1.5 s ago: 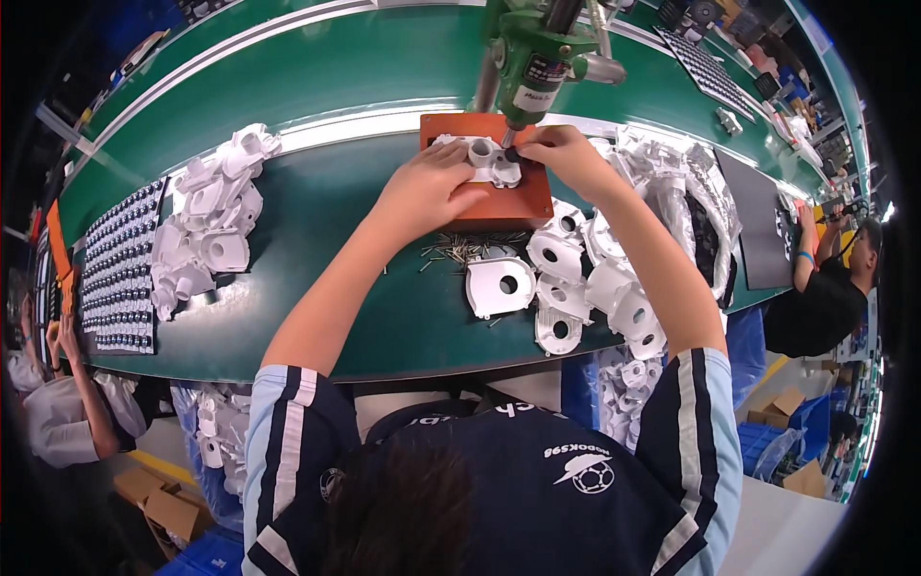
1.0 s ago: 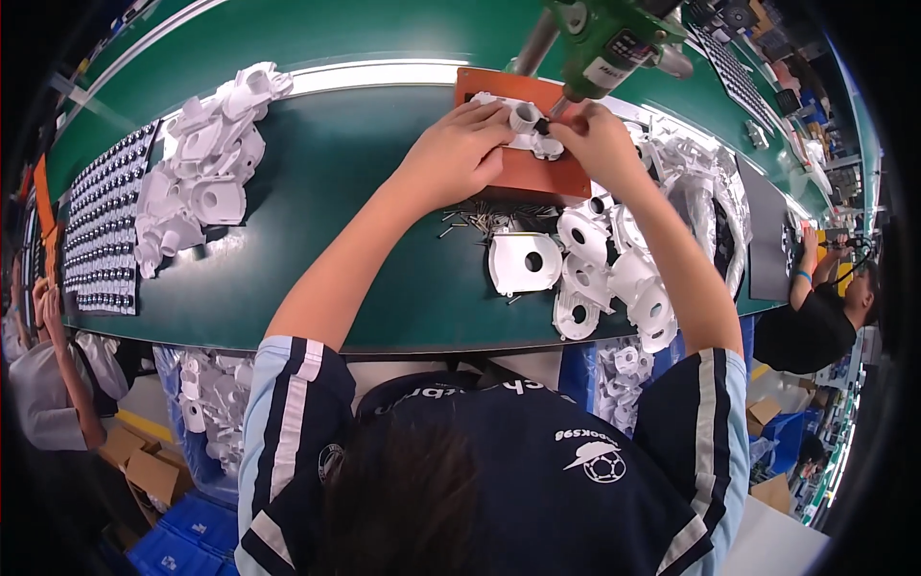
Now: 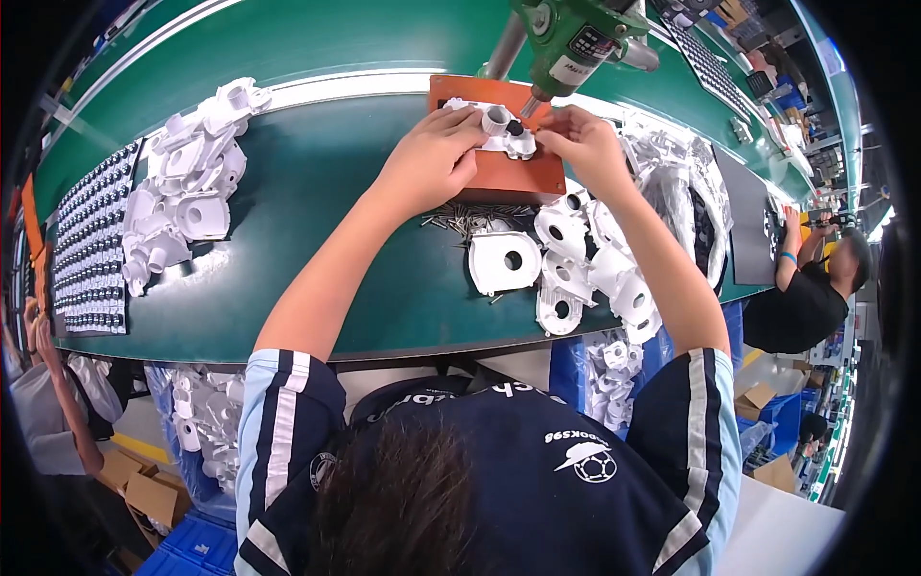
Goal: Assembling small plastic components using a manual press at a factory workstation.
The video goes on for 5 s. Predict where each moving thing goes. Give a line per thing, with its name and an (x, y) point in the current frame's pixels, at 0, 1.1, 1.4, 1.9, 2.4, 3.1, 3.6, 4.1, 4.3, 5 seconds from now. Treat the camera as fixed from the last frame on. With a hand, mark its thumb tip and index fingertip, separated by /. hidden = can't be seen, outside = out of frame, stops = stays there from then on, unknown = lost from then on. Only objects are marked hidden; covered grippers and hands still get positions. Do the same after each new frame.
white plastic housing assembly: (497, 130) (496, 128) (491, 130) (501, 131) (479, 132) (421, 81) (459, 8) stops
metal press lever: hidden hidden hidden (665, 8) (666, 142) (640, 17) stops
white plastic housing with socket: hidden hidden hidden hidden hidden hidden hidden (159, 244) (162, 251) (416, 256)
white plastic cover plate: hidden hidden hidden hidden hidden (646, 155) (629, 152) (617, 153) (634, 159) (515, 248)
left hand: (466, 151)/(483, 132) (467, 151)/(486, 129) (470, 157)/(483, 130) (495, 173)/(480, 133) (489, 182)/(473, 133) (434, 86)/(430, 52) (408, 68)/(401, 41) (171, 254)/(148, 223) (159, 258)/(146, 238) (408, 248)/(415, 208)
right hand: (538, 138)/(539, 126) (534, 148)/(522, 124) (528, 157)/(518, 125) outside (686, 272)/(707, 266) (659, 16)/(639, 17) (612, 167)/(614, 139) (620, 158)/(629, 144) (639, 160)/(642, 142) (495, 257)/(484, 228)

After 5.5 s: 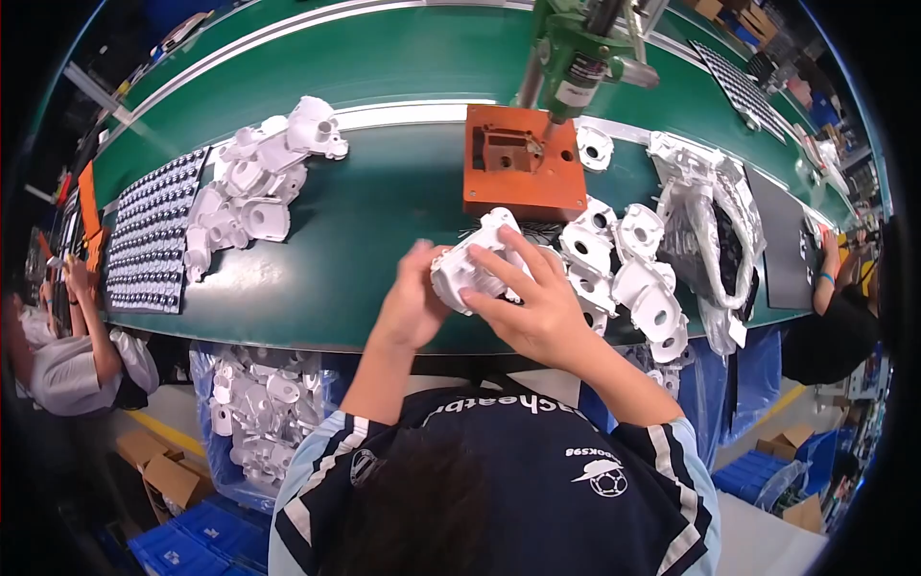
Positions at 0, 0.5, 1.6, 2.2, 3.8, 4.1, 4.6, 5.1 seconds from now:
metal press lever: (636, 35) (636, 35) (636, 35) hidden hidden hidden (657, 29) (684, 149)
white plastic housing with socket: (458, 276) (519, 168) (521, 151) stops
white plastic cover plate: (489, 252) (535, 179) (533, 163) (536, 162) stops
left hand: (419, 240)/(464, 247) (498, 198)/(503, 183) (526, 196)/(517, 171) (528, 206)/(516, 163) (511, 175)/(514, 163) (512, 178)/(514, 165) (515, 183)/(513, 163) (506, 184)/(505, 164)
right hand: (494, 309)/(473, 294) (706, 218)/(710, 217) (732, 235)/(733, 234) (545, 144)/(552, 138) (544, 142)/(552, 140) (553, 160)/(550, 148) (658, 25)/(644, 14) (721, 259)/(735, 249)

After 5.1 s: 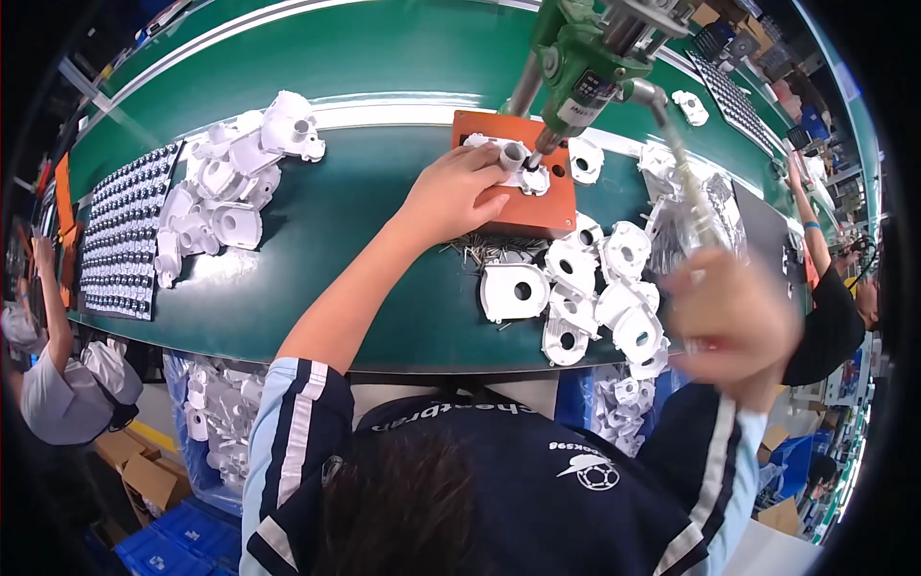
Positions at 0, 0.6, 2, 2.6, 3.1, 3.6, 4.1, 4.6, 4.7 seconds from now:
metal press lever: (686, 176) (640, 37) (647, 52) (647, 52) (647, 52) (647, 52) (647, 52) (647, 52) hidden
white plastic housing with socket: (512, 163) (497, 155) (638, 100) stops
white plastic cover plate: (527, 179) (483, 170) (480, 60) (480, 60) (480, 60) hidden hidden hidden hidden
white plastic housing with socket: (236, 225) (236, 225) (272, 239) (493, 271) (532, 272) (529, 166) (509, 160) stops
white plastic cover plate: (584, 160) (584, 160) (612, 231) (532, 276) (543, 291) (523, 174) stops
left hand: (489, 196)/(488, 173) (490, 163)/(486, 127) (257, 239)/(252, 232) (457, 279)/(465, 256) (526, 345)/(534, 321) (494, 189)/(504, 173) (501, 188)/(495, 175) (505, 201)/(499, 175) (500, 195)/(497, 174)
right hand: (713, 290)/(727, 279) (648, 22)/(619, 14) (593, 281)/(618, 193) (491, 324)/(551, 225) (572, 284)/(532, 247) (699, 236)/(703, 231) (721, 233)/(720, 224) (537, 153)/(534, 149) (534, 152)/(536, 153)

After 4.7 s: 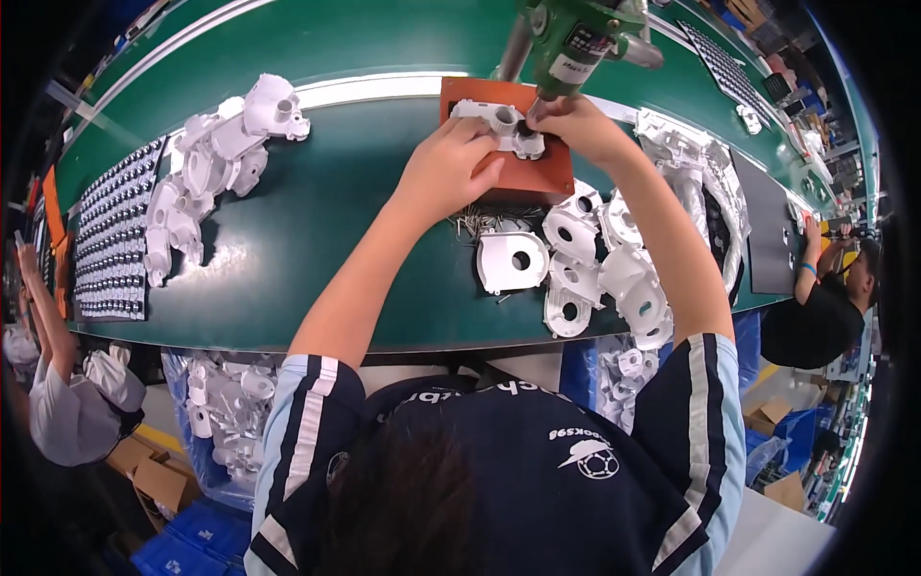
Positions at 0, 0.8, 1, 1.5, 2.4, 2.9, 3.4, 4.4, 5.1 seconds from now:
white plastic housing with socket: (502, 124) (508, 124) (508, 124) (508, 125) (502, 124) (504, 125) (478, 124) (398, 76) (583, 79)
white plastic cover plate: (520, 141) (516, 145) (518, 144) (519, 143) (504, 142) (512, 140) (511, 125) hidden (504, 67)
white plastic cover plate: hidden hidden hidden hidden hidden (642, 296) (642, 296) (642, 296) (648, 266)
left hand: (495, 163)/(492, 142) (486, 155)/(493, 142) (486, 154)/(494, 142) (486, 155)/(492, 145) (484, 156)/(489, 147) (488, 160)/(487, 143) (490, 163)/(476, 139) (414, 74)/(400, 62) (279, 145)/(276, 101)
right hand: (529, 120)/(531, 122) (487, 220)/(483, 216) (500, 222)/(486, 210) (543, 125)/(548, 116) (527, 140)/(527, 125) (591, 99)/(589, 88) unknown

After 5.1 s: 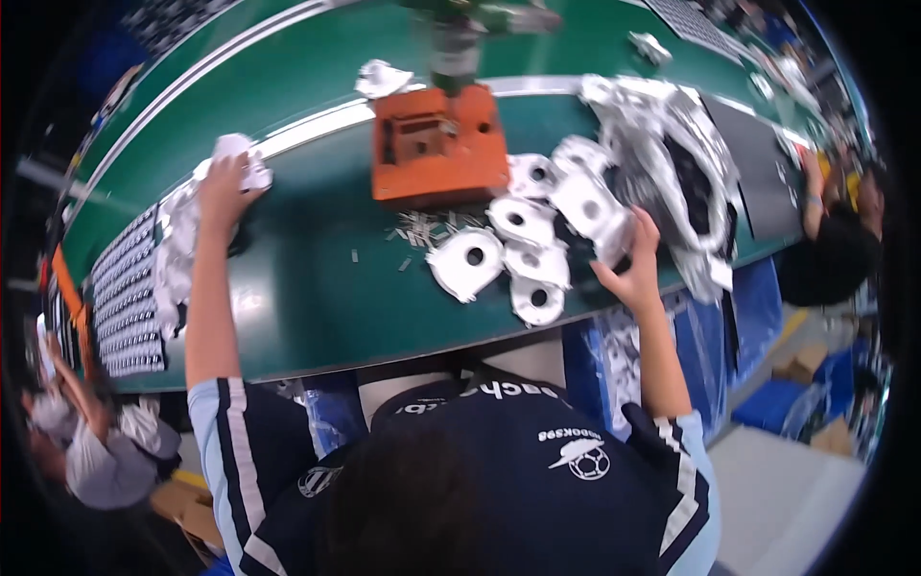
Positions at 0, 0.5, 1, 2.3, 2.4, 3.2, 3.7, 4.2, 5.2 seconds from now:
white plastic housing with socket: (239, 158) (231, 150) (246, 155) (379, 233) (383, 236) (429, 230) (485, 233) (441, 128) (420, 133)
white plastic cover plate: (616, 238) (603, 256) (433, 263) (406, 237) (408, 247) (447, 250) (481, 253) (445, 140) (453, 146)
left hand: (257, 191)/(247, 153) (230, 152)/(207, 139) (268, 154)/(235, 138) (386, 232)/(381, 193) (378, 234)/(380, 204) (408, 234)/(407, 207) (439, 245)/(432, 215) (412, 156)/(416, 139) (454, 179)/(440, 147)
right hand: (595, 264)/(632, 206) (588, 294)/(594, 211) (443, 296)/(440, 182) (396, 250)/(412, 168) (399, 256)/(408, 177) (437, 263)/(444, 196) (455, 250)/(471, 192) (681, 174)/(688, 168) (469, 131)/(469, 121)

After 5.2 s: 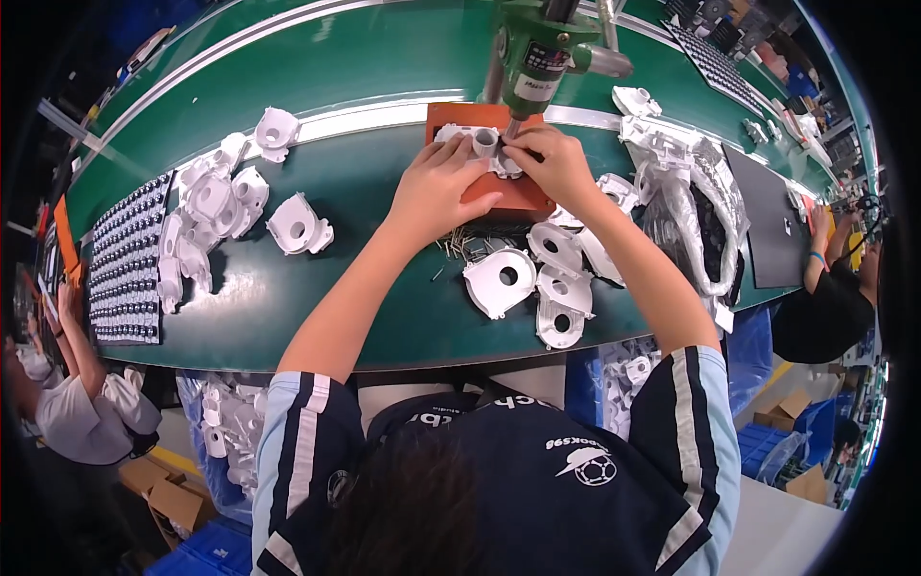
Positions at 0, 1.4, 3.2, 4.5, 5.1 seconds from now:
metal press lever: (607, 24) (607, 24) (696, 50) (605, 24) (605, 24)
white plastic housing with socket: (482, 147) (482, 148) (504, 145) (408, 72) (408, 72)
white plastic cover plate: (499, 163) (502, 162) (518, 159) (411, 78) (411, 78)
white plastic housing with socket: (298, 226) (298, 226) (298, 226) (304, 211) (361, 236)
white plastic cover plate: (616, 193) (616, 193) (616, 193) (600, 182) (607, 165)
left hand: (490, 194)/(481, 161) (466, 178)/(481, 160) (493, 152)/(480, 107) (293, 236)/(292, 207) (350, 233)/(370, 209)
right hand: (510, 150)/(511, 139) (517, 136)/(517, 130) (822, 86)/(796, 66) (604, 180)/(611, 178) (614, 177)/(629, 180)

